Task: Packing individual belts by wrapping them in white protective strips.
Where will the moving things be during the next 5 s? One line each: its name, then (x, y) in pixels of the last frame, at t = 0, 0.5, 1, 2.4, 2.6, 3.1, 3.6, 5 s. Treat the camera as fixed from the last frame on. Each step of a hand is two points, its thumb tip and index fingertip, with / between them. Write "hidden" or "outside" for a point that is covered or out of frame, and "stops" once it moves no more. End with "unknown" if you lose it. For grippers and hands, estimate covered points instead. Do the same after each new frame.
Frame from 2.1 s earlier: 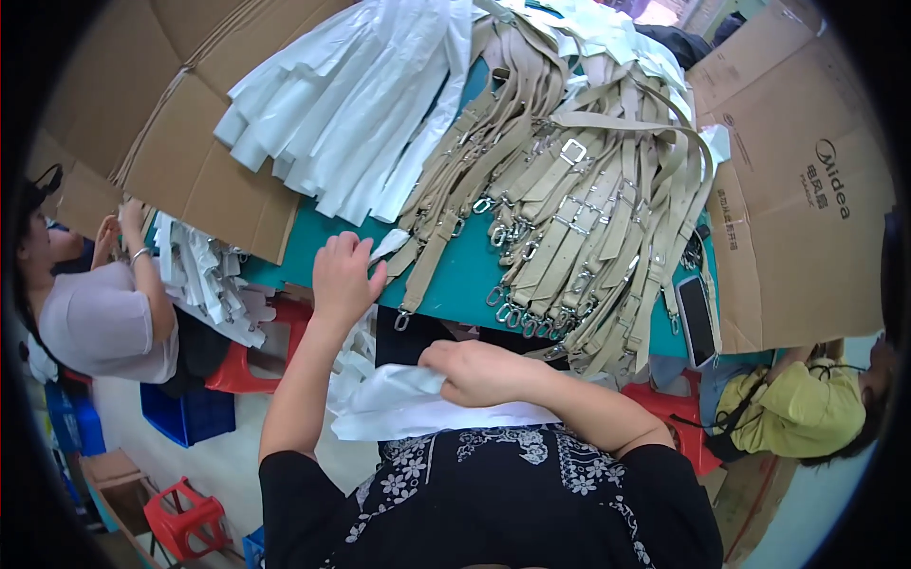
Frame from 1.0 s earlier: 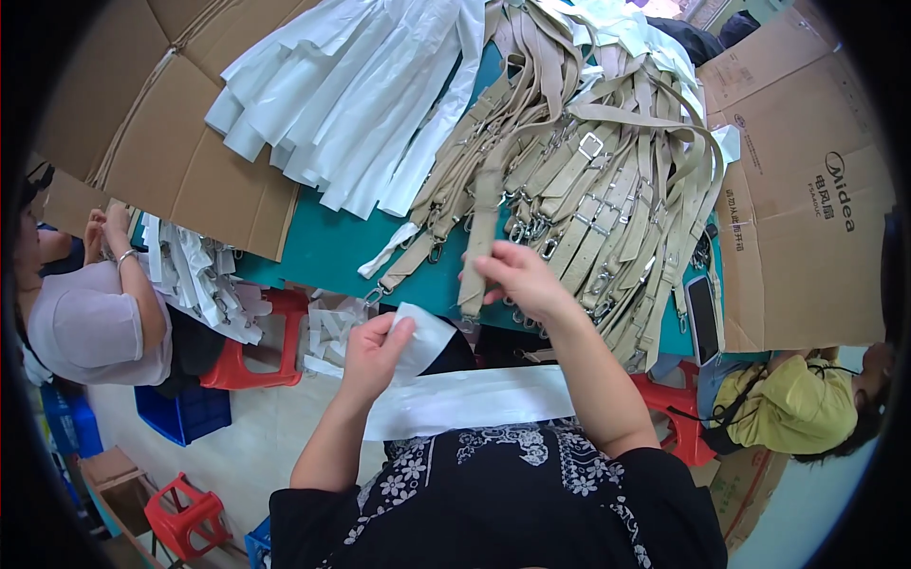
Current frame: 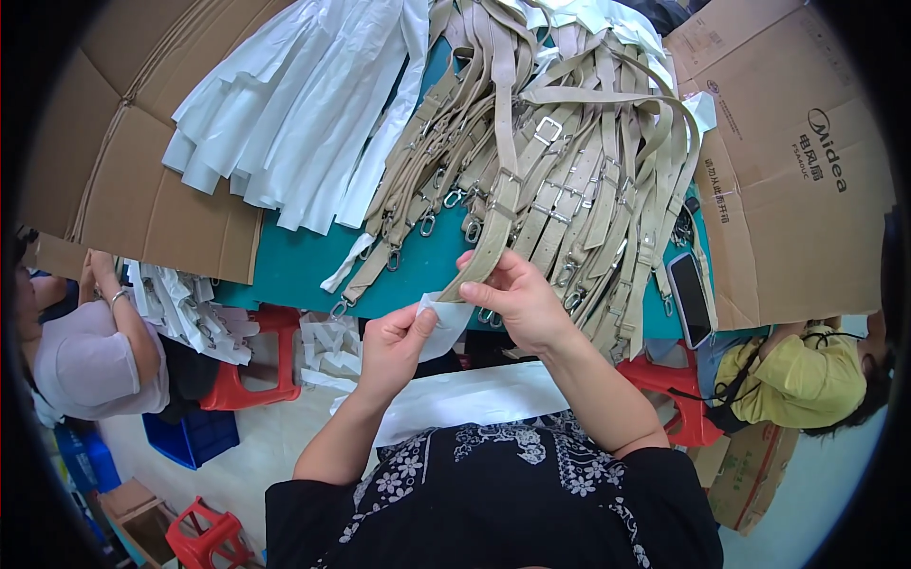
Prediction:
white protective sleeve: (443, 324) (420, 324) (383, 330) (375, 337) (335, 367) (350, 353) (368, 344) (368, 347)
beige belt with metal clasps: (507, 178) (482, 169) (444, 159) (438, 195) (380, 234) (364, 277) (395, 279) (356, 346)
left hand: (432, 314)/(444, 307) (417, 305)/(426, 297) (368, 314)/(381, 304) (359, 328)/(372, 325) (334, 325)/(355, 322) (334, 330)/(347, 332) (354, 335)/(367, 331) (353, 338)/(365, 336)
right hand: (464, 287)/(464, 260) (443, 302)/(434, 284) (453, 186)/(425, 187) (449, 176)/(414, 180) (370, 272)/(352, 264) (375, 320)/(366, 303) (409, 279)/(395, 259) (374, 346)/(352, 326)

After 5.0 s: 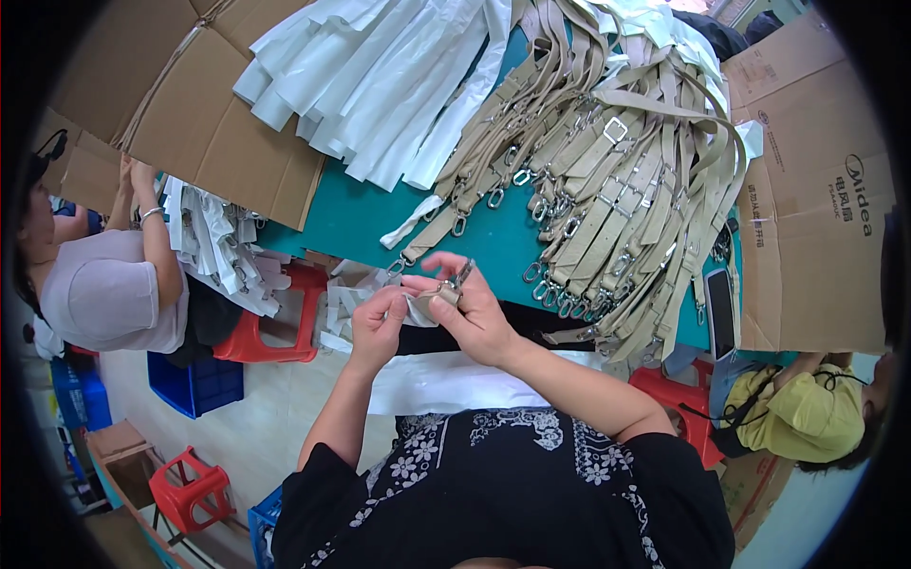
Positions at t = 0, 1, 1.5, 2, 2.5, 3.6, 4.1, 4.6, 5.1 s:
white protective sleeve: (417, 310) (530, 348) (522, 389) hidden hidden hidden hidden hidden hidden
bunch of white sleeves: hidden hidden hidden (652, 24) (652, 24) outside (643, 125) (631, 86) (609, 198)
white protective sleeve: hidden hidden hidden hidden hidden hidden hidden (577, 236) (345, 280)
left hand: (405, 298)/(415, 299) (413, 371)/(399, 343) (426, 387)/(414, 372) (520, 272)/(522, 244) (472, 321)/(492, 312) (513, 270)/(512, 251) (487, 254)/(515, 245) (565, 271)/(596, 276) (112, 289)/(107, 291)
right hand: (432, 306)/(411, 284) (663, 312)/(644, 297) (640, 406)/(643, 411) (705, 149)/(702, 137) (634, 49)/(639, 11) outside (699, 146)/(714, 126) (685, 107)/(698, 78) (673, 201)/(667, 182)

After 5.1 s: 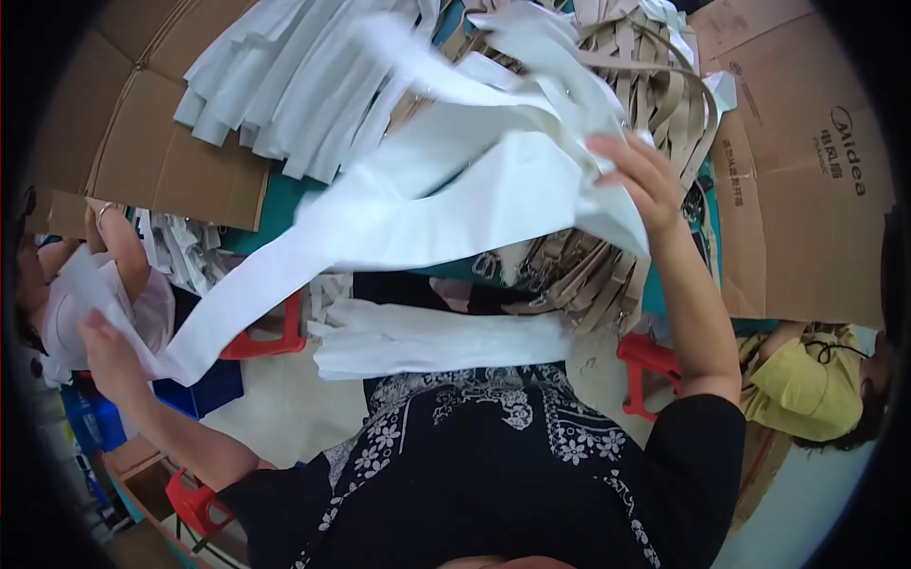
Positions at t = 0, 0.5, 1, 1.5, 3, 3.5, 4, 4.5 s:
bunch of white sleeves: (534, 164) (636, 86) (634, 118) stops
white protective sleeve: (263, 277) (221, 212) (314, 321) (346, 242) (459, 291) (439, 270) stops
left hand: (99, 311)/(96, 313) (55, 355)/(47, 354) (320, 252)/(326, 243) (345, 218)/(331, 215) (462, 290)/(465, 289) (447, 274)/(445, 267) (434, 266)/(433, 253) (437, 271)/(428, 247)
right hand: (610, 159)/(599, 138) (680, 128)/(690, 106) (689, 130)/(693, 110) (472, 213)/(475, 205) (512, 222)/(497, 215) (477, 216)/(474, 213) (479, 204)/(477, 201) (479, 212)/(479, 207)

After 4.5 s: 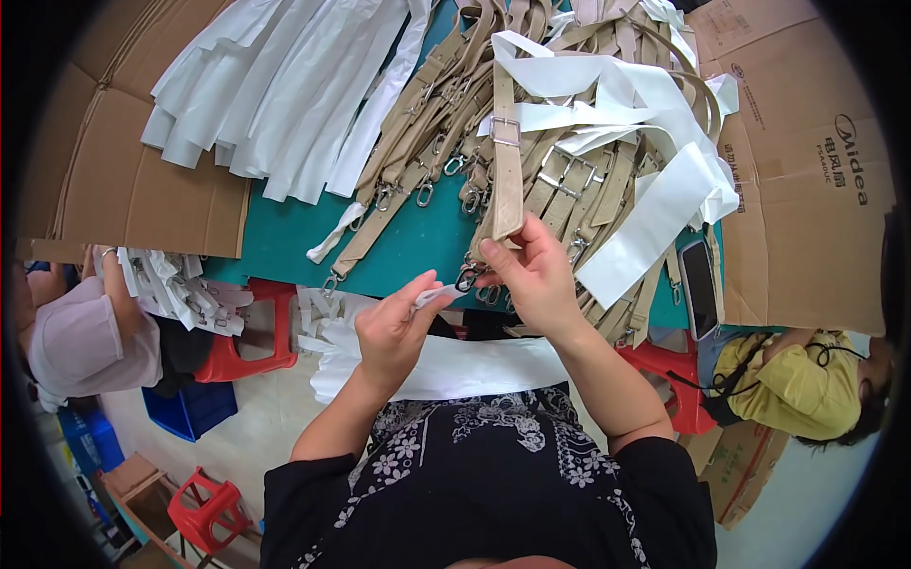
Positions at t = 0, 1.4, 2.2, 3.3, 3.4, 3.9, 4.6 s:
white protective sleeve: (436, 299) (423, 326) (413, 326) (346, 321) (352, 321) (346, 315) (313, 313)
beige belt with metal clasps: (507, 154) (463, 182) (456, 177) (424, 160) (416, 163) (384, 175) (352, 172)
left hand: (440, 300)/(429, 275) (412, 305)/(428, 298) (415, 312)/(406, 287) (342, 297)/(353, 280) (348, 307)/(359, 287) (331, 294)/(341, 274) (290, 298)/(296, 280)
right hand: (488, 240)/(485, 231) (443, 266)/(447, 268) (431, 277)/(434, 271) (389, 297)/(374, 288) (389, 307)/(376, 301) (356, 265)/(347, 254) (407, 74)/(347, 80)

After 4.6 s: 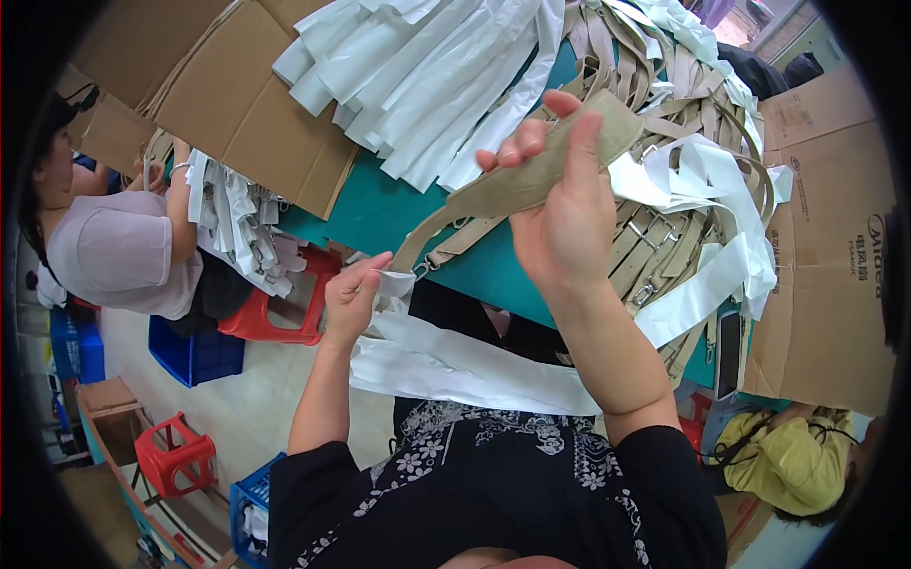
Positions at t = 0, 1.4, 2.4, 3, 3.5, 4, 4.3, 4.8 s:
white protective sleeve: (394, 293) (444, 322) (527, 394) (527, 394) hidden hidden hidden hidden
beige belt with metal clasps: (534, 174) (472, 303) hidden hidden hidden hidden hidden hidden
white protective sleeve: hidden hidden (600, 184) (589, 283) (569, 242) (224, 382) (275, 323) (408, 271)
left hand: (378, 272)/(386, 257) (438, 280)/(432, 257) (524, 251)/(513, 209) (557, 228)/(559, 213) (433, 267)/(426, 254) (78, 371)/(67, 353) (424, 237)/(420, 220) (421, 251)/(420, 220)
right hand: (608, 118)/(547, 98) (452, 297)/(449, 259) (632, 418)/(634, 418) (596, 255)/(594, 212) (632, 219)/(647, 175) (633, 190)/(644, 172) (585, 217)/(592, 207) (548, 179)/(563, 187)

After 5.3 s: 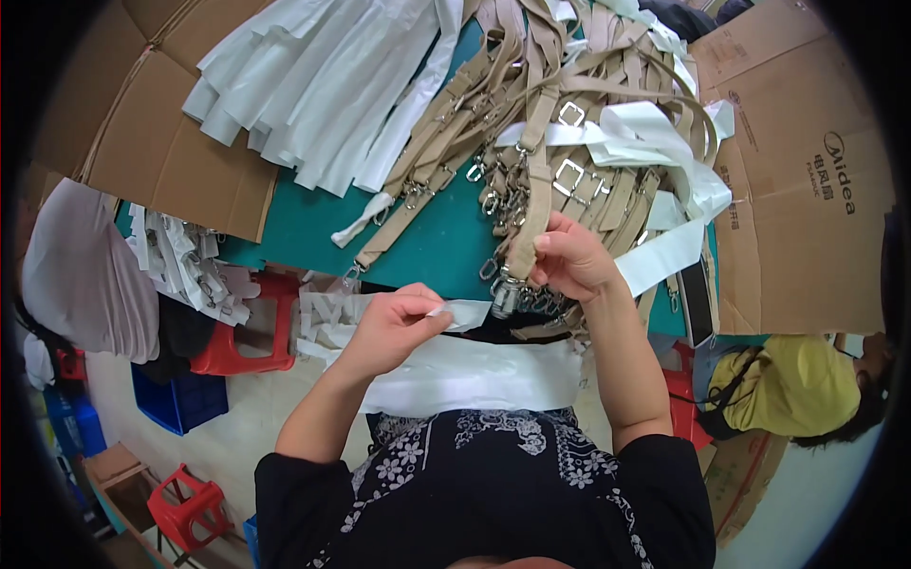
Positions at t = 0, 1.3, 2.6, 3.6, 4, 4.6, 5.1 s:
white protective sleeve: (458, 314) (439, 325) (417, 343) (421, 343) (453, 349) (393, 327) (384, 339)
beige belt with metal clasps: (538, 178) (483, 201) (433, 203) (459, 222) (472, 216) (459, 204) (463, 212)
left hand: (447, 322)/(450, 319) (432, 299)/(429, 275) (433, 337)/(437, 287) (418, 308)/(422, 292) (441, 322)/(445, 306) (380, 300)/(383, 300) (376, 309)/(374, 309)
right hand: (542, 238)/(520, 228) (454, 295)/(459, 291) (423, 298)/(430, 288) (440, 328)/(444, 324) (469, 314)/(467, 315) (412, 291)/(398, 281) (399, 297)/(388, 292)

